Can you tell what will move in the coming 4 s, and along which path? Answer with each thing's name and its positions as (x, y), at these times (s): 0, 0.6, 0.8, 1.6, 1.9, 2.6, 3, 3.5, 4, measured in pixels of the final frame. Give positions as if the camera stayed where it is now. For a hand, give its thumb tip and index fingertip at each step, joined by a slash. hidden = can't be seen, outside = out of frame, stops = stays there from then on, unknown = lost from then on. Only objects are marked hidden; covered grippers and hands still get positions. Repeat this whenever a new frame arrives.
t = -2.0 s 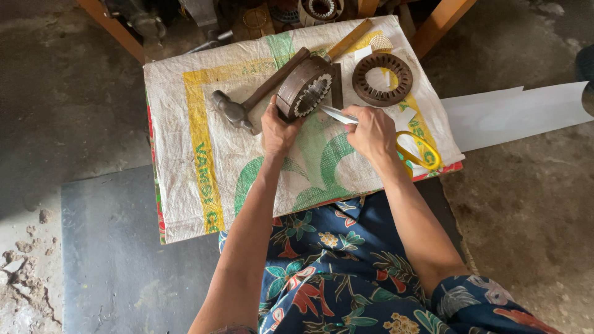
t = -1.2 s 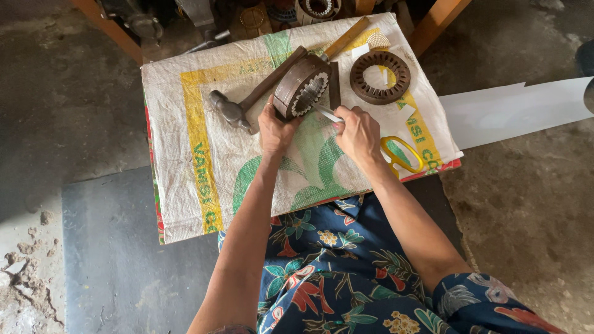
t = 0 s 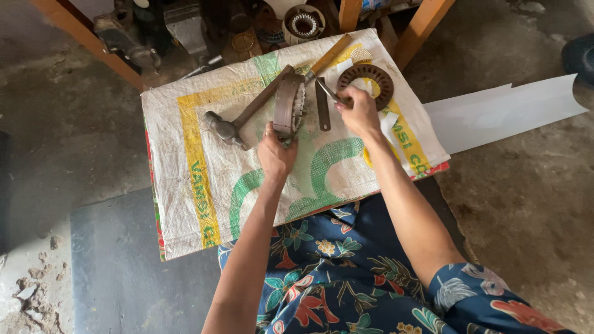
metal stator ring with white slot liners: (291, 105) (291, 104) (293, 103) (296, 104) (293, 101) (284, 95) stops
yellow-handled scissors: (350, 113) (342, 134) (343, 132) (347, 134) (341, 124) (359, 139) (354, 143) stops
left hand: (294, 136)/(277, 124) (290, 72)/(301, 60) (303, 80)/(309, 70) (309, 117)/(305, 77) (317, 98)/(299, 65) (284, 83)/(262, 71) (265, 106)/(242, 89) (288, 121)/(265, 102) (287, 122)/(264, 95)
right hand: (340, 106)/(338, 101) (323, 113)/(326, 100) (323, 113)/(326, 102) (326, 110)/(327, 102) (333, 96)/(333, 90) (333, 130)/(328, 114) (327, 131)/(322, 121) stops

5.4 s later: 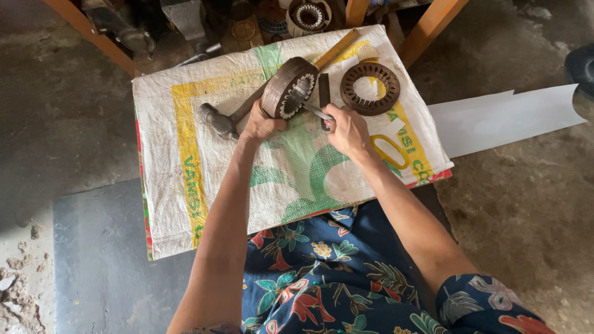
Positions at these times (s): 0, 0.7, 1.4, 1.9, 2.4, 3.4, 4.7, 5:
yellow-handled scissors: (358, 136) (365, 129) (361, 131) (360, 132) (371, 132) (369, 131) (373, 121) (376, 128)
right hand: (336, 123)/(326, 114) (338, 122)/(328, 107) (333, 126)/(324, 112) (337, 124)/(327, 111) (344, 119)/(333, 105) (349, 119)/(337, 103) (342, 118)/(327, 102) (349, 119)/(336, 105)

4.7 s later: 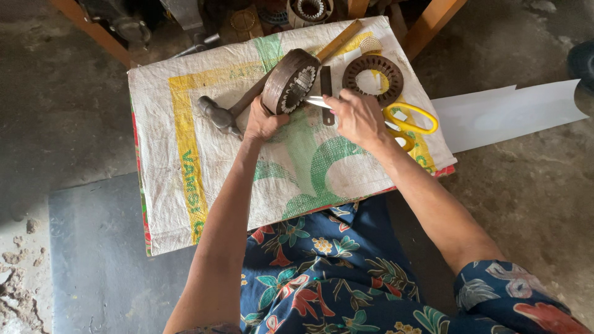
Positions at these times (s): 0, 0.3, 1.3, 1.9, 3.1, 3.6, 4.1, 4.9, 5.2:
yellow-handled scissors: (374, 117) (377, 124) (361, 124) (361, 138) stops
left hand: (287, 119)/(283, 101) (286, 121)/(282, 102) (285, 119)/(283, 100) (305, 34)/(285, 59) (311, 59)/(306, 72) (309, 60)/(313, 64) stops
right hand: (342, 113)/(327, 97) (349, 114)/(336, 101) (340, 110)/(329, 103) (334, 121)/(332, 108) stops

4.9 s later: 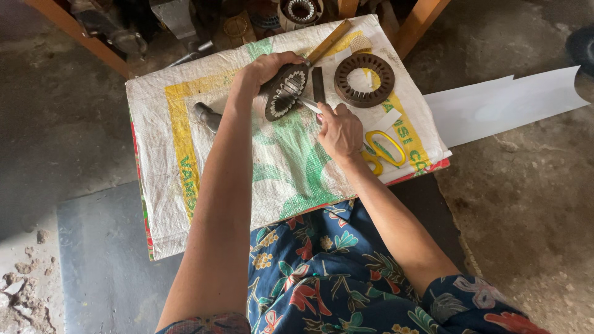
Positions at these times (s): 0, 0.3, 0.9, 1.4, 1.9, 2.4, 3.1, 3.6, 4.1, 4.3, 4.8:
left hand: (299, 59)/(298, 71) (299, 57)/(300, 67) (300, 56)/(302, 66) (300, 56)/(302, 67) (299, 56)/(301, 67) (298, 56)/(300, 66) (299, 53)/(306, 62) (300, 55)/(302, 65) stops
right hand: (326, 121)/(323, 105) (325, 121)/(322, 106) (328, 120)/(324, 106) (324, 119)/(320, 104) (329, 118)/(325, 109) (330, 113)/(324, 109) (320, 109)/(319, 98) (306, 116)/(301, 101) stops

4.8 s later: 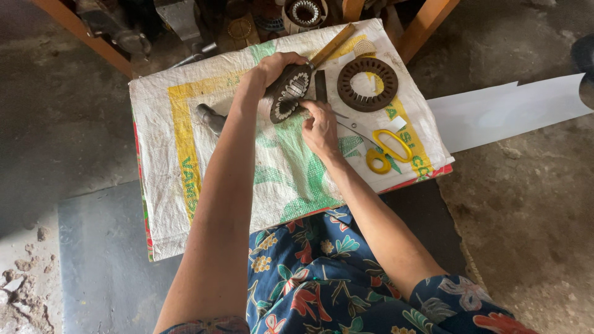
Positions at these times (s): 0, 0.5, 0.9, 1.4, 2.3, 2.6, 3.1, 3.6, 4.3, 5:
right hand: (311, 120)/(304, 104) (311, 120)/(305, 109) (311, 118)/(307, 107) (309, 118)/(307, 102) (308, 120)/(306, 104) (310, 119)/(307, 104) (310, 120)/(307, 103) (306, 125)/(308, 106) (306, 125)/(306, 108) (312, 108)/(327, 95)

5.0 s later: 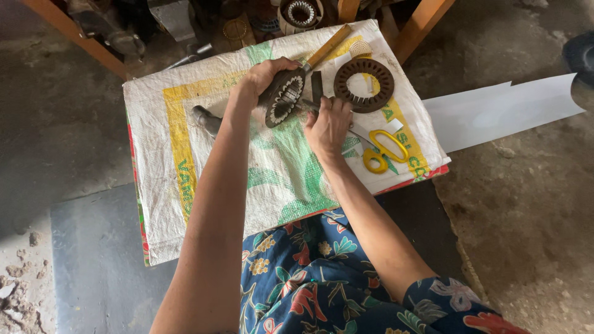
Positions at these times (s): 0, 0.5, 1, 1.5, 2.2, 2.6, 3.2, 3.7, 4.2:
metal stator ring with white slot liners: (283, 96) (283, 99) (283, 100) (283, 99) (284, 101) (280, 104) (276, 106) (282, 100) (279, 104)
left hand: (294, 62)/(298, 74) (293, 67)/(299, 76) (294, 66)/(297, 78) (292, 67)/(300, 75) (293, 68)/(299, 77) (275, 73)/(267, 71) (278, 63)/(266, 72) (271, 67)/(272, 70) (286, 65)/(285, 88)
right hand: (310, 113)/(325, 100) (303, 108)/(310, 102) (301, 111)/(300, 106) (301, 112)/(299, 107) (301, 116)/(298, 116) (309, 111)/(309, 102) (325, 114)/(323, 95) (326, 112)/(323, 97) (316, 111)/(318, 102)

